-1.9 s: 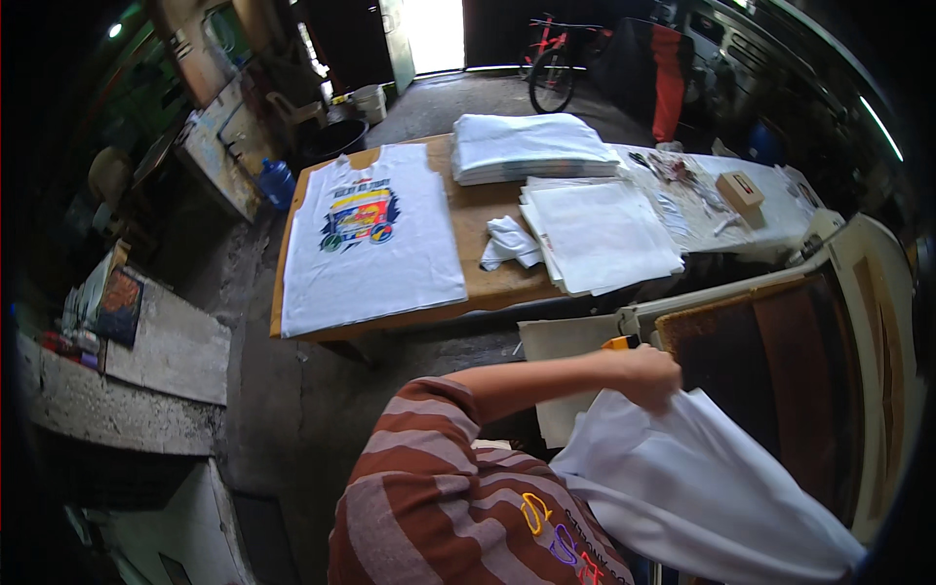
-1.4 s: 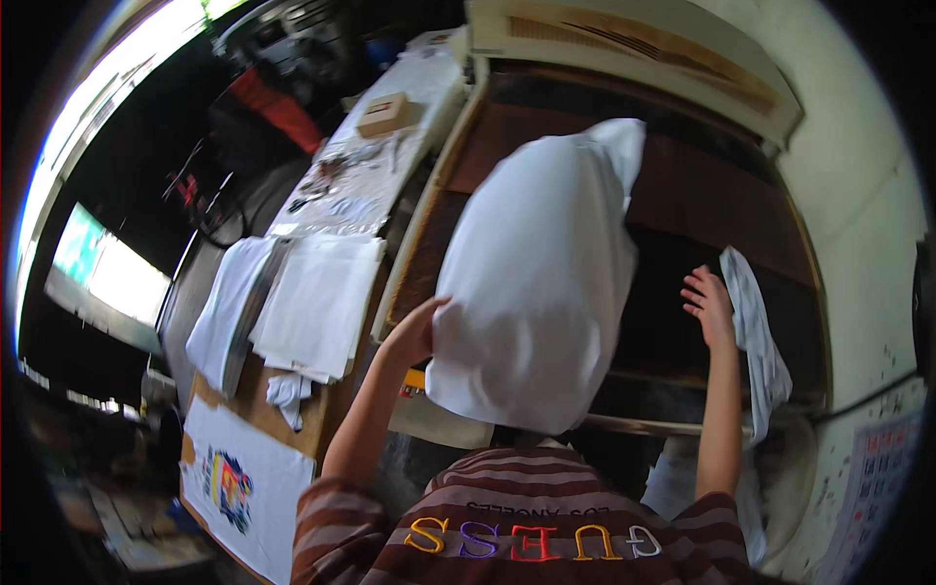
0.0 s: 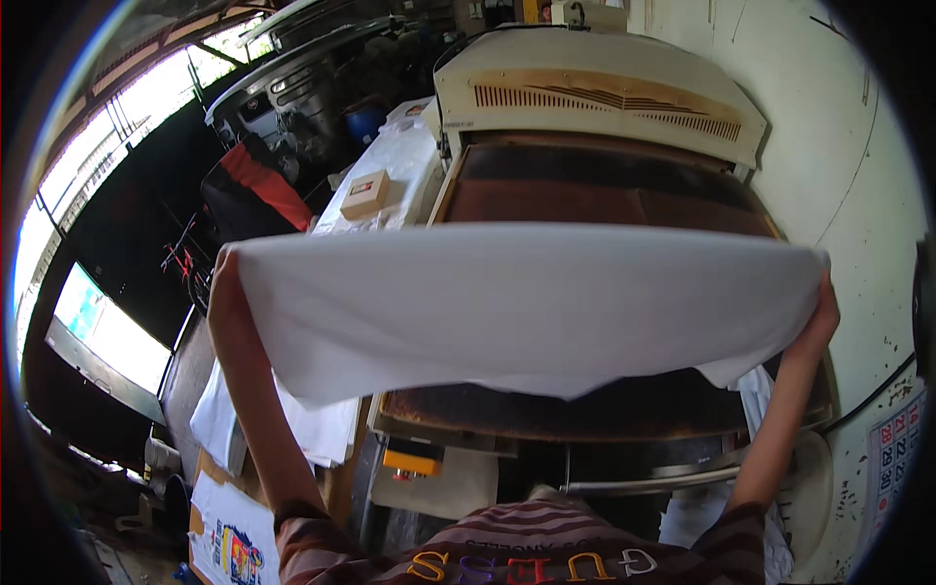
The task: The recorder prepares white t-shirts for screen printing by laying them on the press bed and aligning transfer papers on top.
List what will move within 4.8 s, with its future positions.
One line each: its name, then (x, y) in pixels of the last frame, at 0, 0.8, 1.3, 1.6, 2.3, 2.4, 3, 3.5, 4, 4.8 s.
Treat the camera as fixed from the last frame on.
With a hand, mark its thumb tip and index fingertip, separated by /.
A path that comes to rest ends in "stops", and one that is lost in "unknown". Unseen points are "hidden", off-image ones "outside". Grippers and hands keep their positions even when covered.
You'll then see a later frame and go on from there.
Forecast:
white sleeveless shirt: (526, 307) (555, 152) (547, 225) (550, 230) (544, 261) (544, 262) (575, 285) stops
white sleeveless shirt: (755, 398) (755, 398) (755, 398) (755, 398) (755, 398) (755, 398) (755, 398) (757, 389) (733, 394) (777, 381)
left hand: (237, 258)/(250, 254) (410, 152)/(413, 158) (434, 269)/(432, 273) (427, 295)/(417, 285) (415, 327)/(409, 319) (414, 329)/(409, 322) (415, 351)/(412, 341) (553, 440)/(553, 435) (744, 443)/(741, 438) (777, 422)/(769, 418)
right hand: (817, 270)/(795, 253) (683, 156)/(680, 158) (650, 272)/(653, 280) (663, 301)/(666, 308) (665, 334)/(672, 340) (664, 336)/(672, 341) (678, 381)/(688, 377) (760, 467)/(764, 467) (770, 430)/(771, 430) (807, 401)/(806, 411)

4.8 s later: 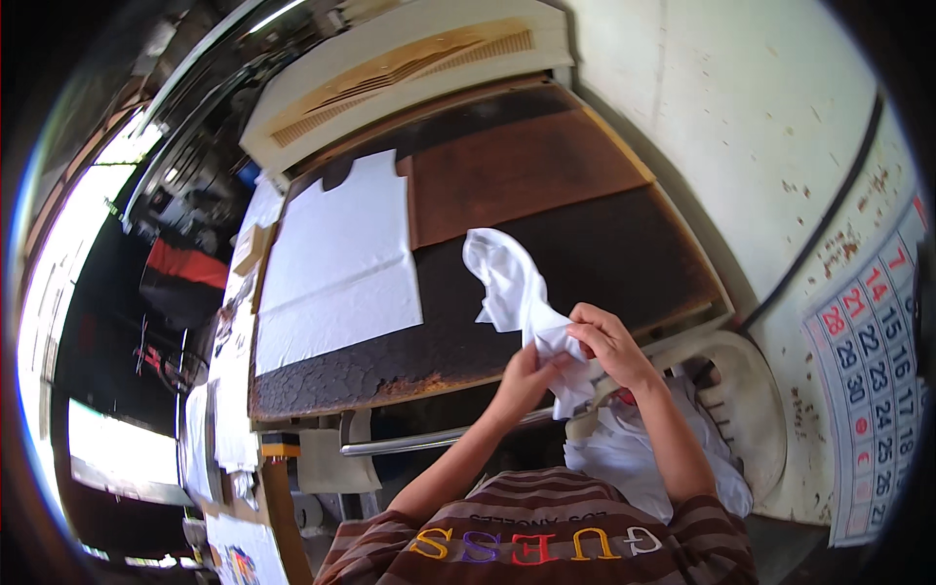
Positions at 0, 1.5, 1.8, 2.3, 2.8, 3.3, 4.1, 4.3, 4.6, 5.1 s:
white sleeveless shirt: (526, 307) (492, 166) (472, 76) (512, 144) (517, 166) (523, 173) (459, 202) (186, 365) stops
left hand: (561, 356)/(560, 350) (296, 135)/(304, 138) (314, 88)/(322, 87) (411, 176)/(416, 178) (431, 256)/(417, 252) (439, 280)/(437, 278) (431, 321)/(424, 315) (378, 345)/(374, 341) (272, 441)/(272, 438) (275, 448)/(285, 452)
right hand: (578, 325)/(585, 337) (634, 21)/(629, 28) outside/(604, 2) (616, 124)/(615, 127) (633, 207)/(641, 210) (665, 220)/(676, 227) (674, 218)/(676, 212) (641, 201)/(644, 202) (519, 216)/(516, 210) (330, 359)/(330, 355)

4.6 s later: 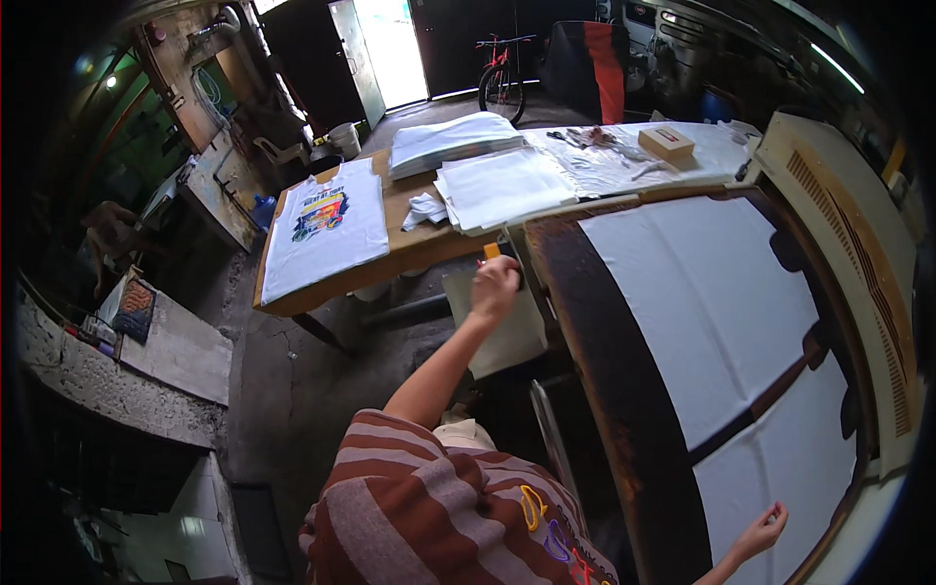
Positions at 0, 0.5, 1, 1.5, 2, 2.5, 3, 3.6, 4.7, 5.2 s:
printed transfer paper: (507, 187) (511, 195) (495, 173) (491, 168) (496, 194) (455, 156) (514, 127) (637, 210) (734, 279) (735, 281)
left hand: (510, 267)/(512, 265) (480, 239)/(478, 250) (483, 168)/(485, 177) (450, 160)/(442, 151) (439, 227)/(435, 226) (459, 145)/(459, 145) (517, 176)/(518, 170) (597, 153)/(599, 148) (676, 249)/(677, 245) (674, 249)/(674, 247)
right hand: (775, 509)/(779, 504) (646, 355)/(650, 352) (607, 286)/(605, 285) (574, 255)/(569, 257) (562, 258)/(559, 261) (546, 245)/(544, 249) (645, 218)/(633, 227) (630, 289)/(637, 294) (734, 357)/(742, 359) (734, 360)/(743, 363)

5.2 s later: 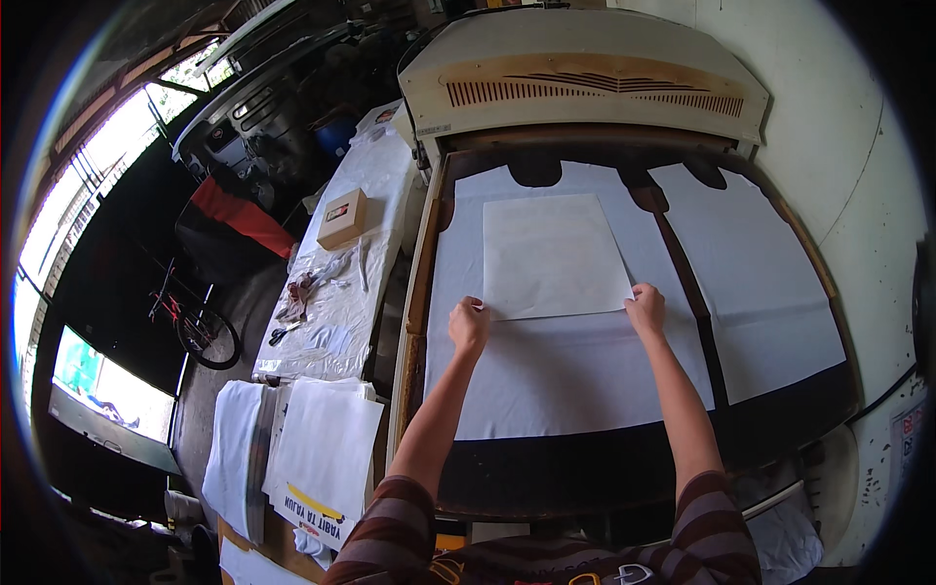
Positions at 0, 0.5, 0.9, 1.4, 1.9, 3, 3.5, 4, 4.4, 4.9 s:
printed transfer paper: (328, 439) (328, 439) (328, 439) (328, 439) (328, 439) (330, 452) (322, 438) (557, 479) (790, 288) (768, 255)
left hand: (481, 309)/(477, 305) (483, 316)/(475, 309) (483, 316)/(477, 313) (484, 318)/(477, 315) (485, 317)/(477, 315) (354, 494)/(336, 512) (310, 478)/(305, 472) (437, 542)/(434, 479) (726, 292)/(715, 259) (727, 301)/(720, 282)
right hand: (628, 299)/(634, 289) (630, 305)/(636, 297) (632, 307)/(629, 302) (634, 309)/(632, 304) (633, 308)/(632, 304) (559, 485)/(548, 482) (560, 508)/(555, 503) (680, 406)/(640, 406) (838, 269)/(825, 240) (798, 292)/(797, 289)

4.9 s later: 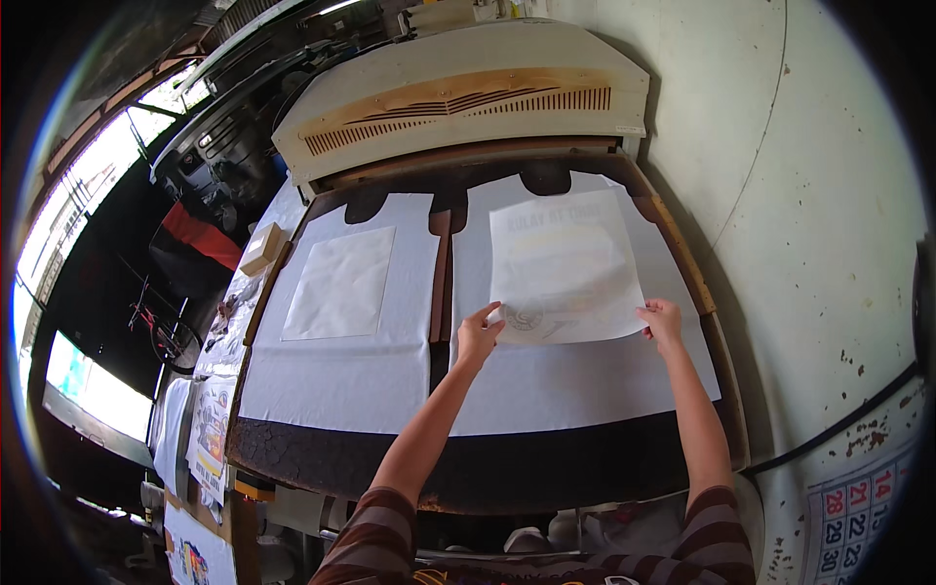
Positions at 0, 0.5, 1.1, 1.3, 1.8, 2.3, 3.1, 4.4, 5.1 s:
sliding heat press bed with handle: (475, 336) (475, 336) (475, 336) (475, 336) (475, 336) (475, 336) (475, 336) (458, 316) (460, 263)
left hand: (503, 322)/(498, 302) (505, 312)/(503, 302) (514, 328)/(504, 313) (518, 332)/(506, 315) (519, 332)/(507, 315) (519, 329)/(508, 313) (493, 404)/(494, 390) (376, 502)/(376, 497) (360, 408)/(357, 398)
right hand: (639, 308)/(642, 305) (639, 293)/(641, 280) (648, 304)/(644, 291) (648, 316)/(640, 303) (649, 318)/(641, 306) (649, 315)/(641, 304) (635, 386)/(629, 374) (482, 513)/(488, 517) (473, 403)/(482, 409)

